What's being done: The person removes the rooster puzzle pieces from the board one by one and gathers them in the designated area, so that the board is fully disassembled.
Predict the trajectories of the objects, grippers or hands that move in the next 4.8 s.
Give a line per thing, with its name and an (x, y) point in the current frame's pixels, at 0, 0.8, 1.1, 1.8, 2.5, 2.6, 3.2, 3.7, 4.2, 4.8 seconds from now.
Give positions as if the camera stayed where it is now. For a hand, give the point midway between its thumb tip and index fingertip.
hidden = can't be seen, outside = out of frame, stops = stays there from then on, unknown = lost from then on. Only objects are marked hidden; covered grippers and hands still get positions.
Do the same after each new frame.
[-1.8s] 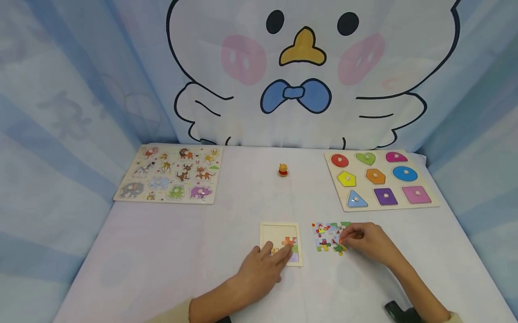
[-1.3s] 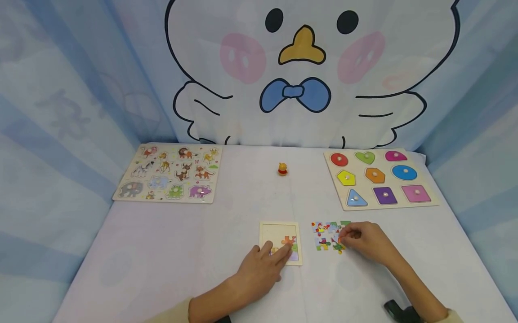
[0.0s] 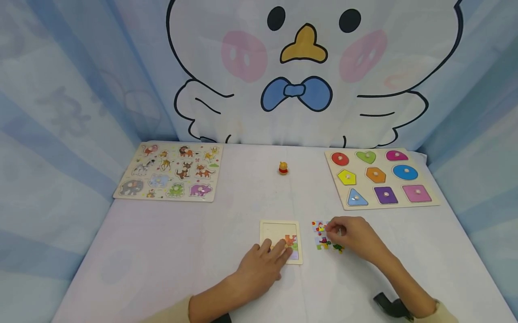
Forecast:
orange and green jigsaw piece: (291, 240) (289, 241) (289, 241) (289, 241) (289, 241) (289, 241) (290, 241) (290, 241) (321, 226) (356, 241)
right hand: (328, 233) (297, 236) (297, 236) (297, 235) (297, 236) (297, 236) (297, 237) (297, 236) (328, 223) (361, 237)

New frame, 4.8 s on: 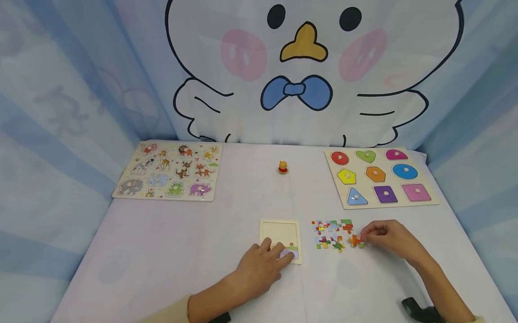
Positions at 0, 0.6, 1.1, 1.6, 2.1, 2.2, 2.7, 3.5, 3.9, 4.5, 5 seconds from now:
right hand: (361, 237) (356, 237) (356, 237) (356, 238) (356, 238) (356, 238) (356, 237) (298, 231) (277, 243) stops

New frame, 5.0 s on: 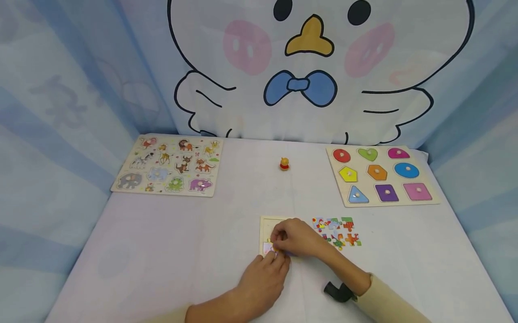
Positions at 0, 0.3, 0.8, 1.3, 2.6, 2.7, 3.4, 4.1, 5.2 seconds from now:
purple corner jigsaw piece with pink mark: (268, 248) (268, 248) (268, 247) (268, 248) (310, 236) (319, 242) (328, 261) stops
left hand: (286, 269) (285, 267) (287, 268) (286, 267) (286, 261) (285, 257) (281, 254) (280, 254) (288, 262)
right hand: (276, 243) (276, 243) (277, 243) (277, 243) (315, 233) (325, 236) (333, 255) (332, 255) (330, 249)

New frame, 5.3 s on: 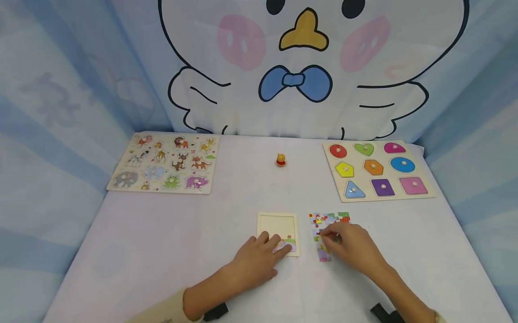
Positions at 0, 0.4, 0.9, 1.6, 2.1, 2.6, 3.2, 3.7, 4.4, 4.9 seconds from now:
yellow and purple jigsaw piece: (281, 246) (281, 246) (280, 245) (280, 245) (278, 244) (277, 244) (276, 245) (307, 238) (341, 252) (340, 253)
right hand: (322, 238) (286, 236) (282, 239) (283, 240) (283, 240) (285, 240) (283, 241) (314, 234) (347, 247) (346, 247)

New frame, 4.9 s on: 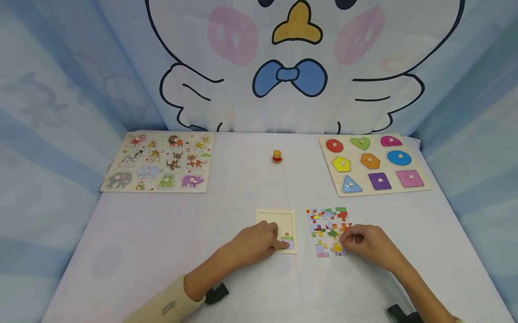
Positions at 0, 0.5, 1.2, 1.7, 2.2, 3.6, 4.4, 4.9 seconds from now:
purple corner jigsaw piece with green stripe: (288, 242) (288, 242) (288, 242) (288, 242) (288, 243) (334, 239) (356, 248) (356, 247)
right hand: (343, 243) (344, 243) (316, 233) (293, 240) (293, 241) (338, 232) (359, 242) (358, 242)

